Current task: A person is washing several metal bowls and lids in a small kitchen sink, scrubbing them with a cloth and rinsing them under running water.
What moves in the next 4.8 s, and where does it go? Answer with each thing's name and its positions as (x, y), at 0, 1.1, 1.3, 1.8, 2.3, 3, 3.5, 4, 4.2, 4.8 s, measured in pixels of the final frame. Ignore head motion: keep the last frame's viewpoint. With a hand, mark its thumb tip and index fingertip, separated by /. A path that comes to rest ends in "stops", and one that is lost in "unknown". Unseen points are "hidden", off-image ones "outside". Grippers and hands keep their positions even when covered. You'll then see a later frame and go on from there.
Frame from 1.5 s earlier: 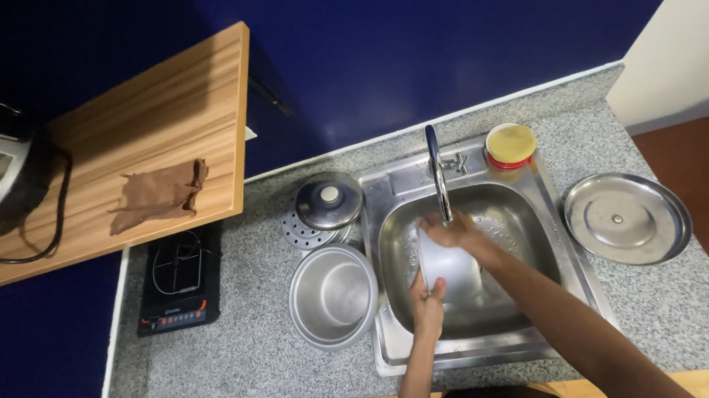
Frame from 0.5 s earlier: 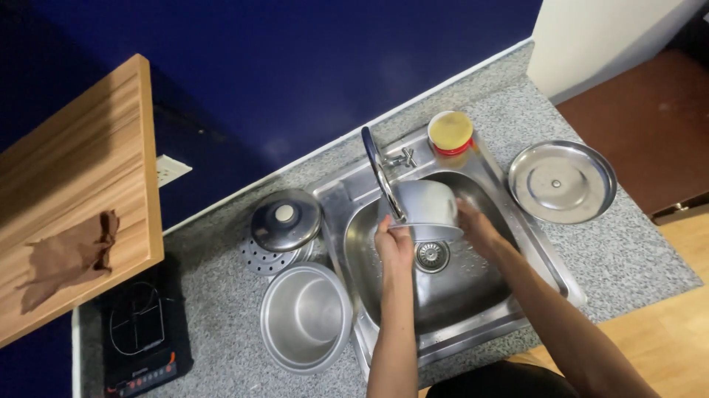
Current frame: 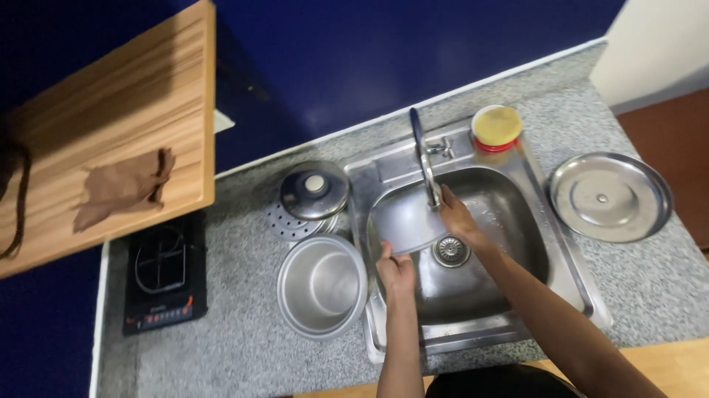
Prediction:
large aluminium pot with pale base: (412, 219) (474, 203) (474, 215) (434, 219) (451, 224) (452, 222) (448, 211) (418, 228) (418, 233) (423, 237)
left hand: (383, 236)/(388, 232) (431, 183)/(436, 191) (442, 189)/(441, 198) (417, 242)/(401, 230) (431, 214)/(447, 195) (438, 204)/(446, 184) (411, 210)/(408, 182) (399, 218)/(373, 204) (401, 227)/(373, 214) (415, 246)/(382, 218)
right hand: (432, 187)/(440, 185) (512, 170)/(503, 191) (508, 167)/(499, 196) (469, 234)/(461, 187) (473, 222)/(473, 189) (482, 222)/(471, 185) (489, 208)/(482, 179) (429, 227)/(447, 208) (428, 218)/(450, 221) (451, 213)/(453, 217)

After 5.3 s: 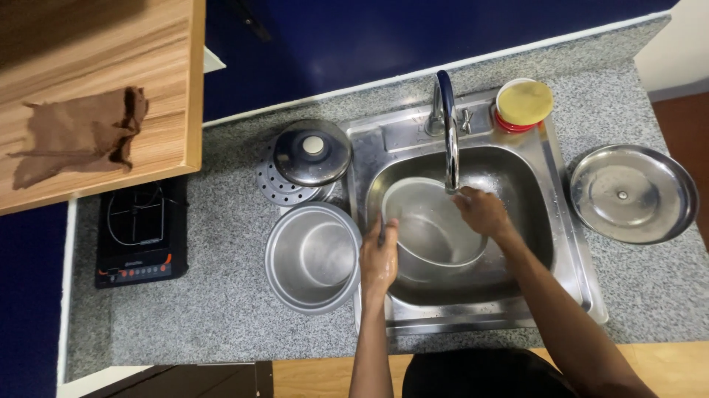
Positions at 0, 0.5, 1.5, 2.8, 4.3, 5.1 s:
large aluminium pot with pale base: (432, 223) (478, 223) (427, 195) (414, 192) (442, 222) (427, 216)
left hand: (396, 218)/(384, 215) (458, 229)/(452, 220) (417, 203)/(431, 187) (398, 192)/(402, 159) (413, 248)/(400, 230) (426, 256)/(375, 231)
right hand: (459, 196)/(463, 192) (507, 185)/(502, 179) (440, 198)/(422, 175) (414, 174)/(418, 167) (464, 188)/(464, 190) (470, 135)/(466, 107)

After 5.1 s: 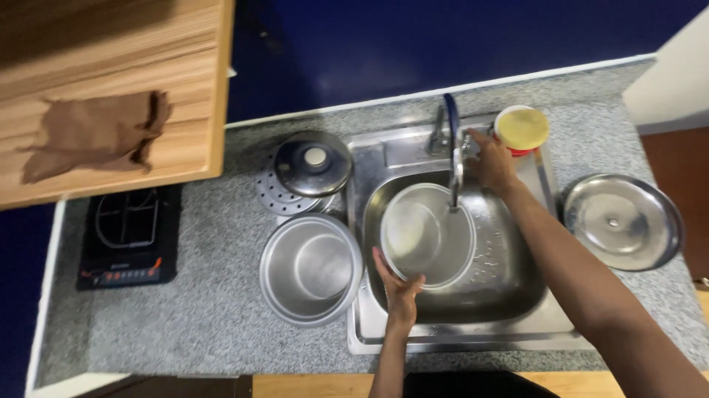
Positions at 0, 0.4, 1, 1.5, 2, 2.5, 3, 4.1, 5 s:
large aluminium pot with pale base: (428, 235) (431, 253) (427, 246) (440, 259) (448, 261) (470, 264) (425, 265) (437, 262) (449, 273)
left hand: (426, 276)/(374, 248) (429, 291)/(377, 263) (440, 287)/(384, 252) (448, 310)/(413, 266) (444, 307)/(434, 284) (440, 300)/(398, 261) (374, 267)/(388, 266) (414, 269)/(415, 272) (423, 285)/(422, 273)
right hand: (471, 158)/(469, 131) (477, 151)/(472, 129) (458, 239)/(455, 241) (459, 244)/(453, 245) (472, 247)/(469, 246) (484, 252)/(484, 248) (483, 238)/(465, 230) (471, 245)/(452, 251) (493, 243)/(472, 243)

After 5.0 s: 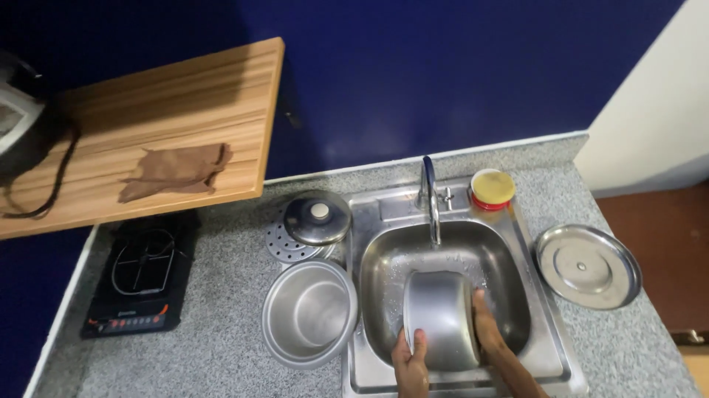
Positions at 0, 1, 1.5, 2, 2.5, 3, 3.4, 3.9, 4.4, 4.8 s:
large aluminium pot with pale base: (442, 321) (426, 322) (403, 323) (413, 324) (427, 328) (436, 324) (433, 331) (435, 335) (472, 339) (469, 335)
left hand: (417, 331)/(417, 321) (396, 331)/(412, 345) (354, 338)/(366, 330) (360, 334)/(366, 332) (374, 331)/(390, 338) (402, 331)/(404, 361) (399, 335)/(398, 368) (376, 329)/(398, 329) (374, 319)/(383, 292) (407, 306)/(412, 304)
right hand: (480, 291)/(463, 294) (451, 297)/(443, 255) (462, 295)/(463, 297) (470, 332)/(472, 287) (511, 283)/(481, 280) (493, 285)/(445, 289) (492, 287)/(446, 293) (487, 285)/(439, 309) (466, 292)/(444, 322) (478, 284)/(462, 316)

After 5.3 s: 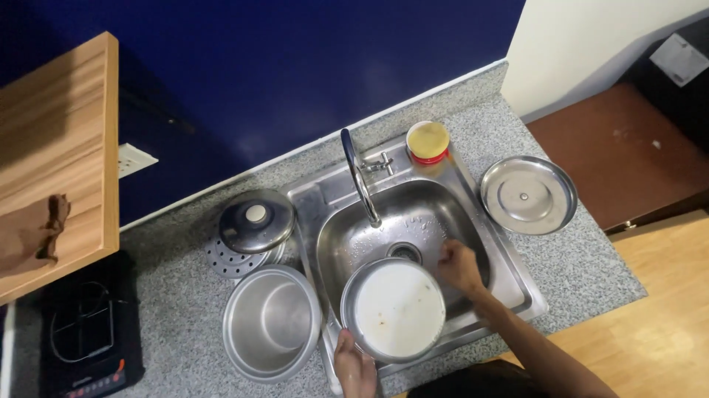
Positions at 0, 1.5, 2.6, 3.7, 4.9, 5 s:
large aluminium pot with pale base: (393, 311) (457, 206) (509, 168) stops
aluminium pot with wide rim: (271, 323) (271, 323) (271, 323) (271, 323) (333, 304) (347, 299)
wide flat steel lid: (527, 196) (554, 216) (582, 250) (547, 249) stops
left hand: (345, 330)/(356, 320) (418, 239)/(423, 225) (460, 196)/(465, 193) (454, 250)/(462, 266) (341, 349)/(335, 334) (349, 342)/(353, 327)
right hand: (441, 264)/(445, 264) (556, 247)/(557, 250) (601, 282)/(597, 279) (596, 260)/(605, 250) (412, 196)/(411, 198) (407, 182)/(405, 177)

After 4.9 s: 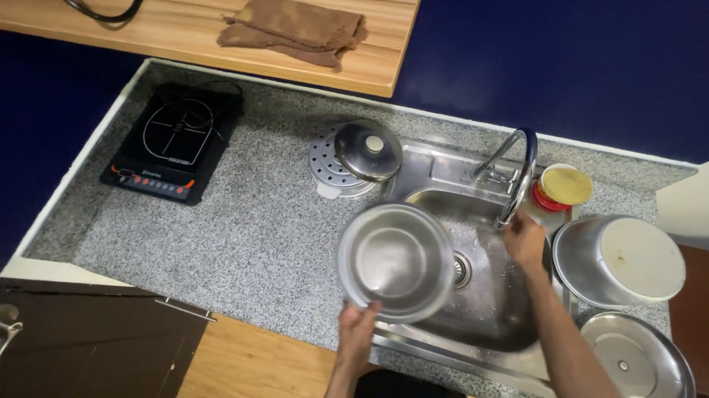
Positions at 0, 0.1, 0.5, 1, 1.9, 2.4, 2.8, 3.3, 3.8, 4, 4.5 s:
aluminium pot with wide rim: (395, 262) (416, 267) (439, 294) (443, 285) (469, 259) (483, 273) (465, 265) (469, 256) (490, 269) (486, 259) (461, 248)
left hand: (379, 302)/(377, 286) (398, 302)/(399, 291) (420, 324)/(420, 318) (427, 311)/(425, 302) (451, 257)/(449, 245) (484, 262)/(494, 244) (456, 261)/(472, 239) (453, 250)/(468, 230) (492, 247)/(503, 241) (477, 239)/(494, 237) (431, 248)/(429, 219)
right hand: (511, 223)/(508, 224) (512, 209)/(512, 203) (510, 188)/(514, 189) (510, 186)/(510, 179) (474, 234)/(484, 221) (503, 277)/(505, 259) (471, 261)/(470, 251) (483, 259)/(481, 252) (495, 271)/(492, 263) (494, 267)/(489, 263) (467, 234)/(462, 227)

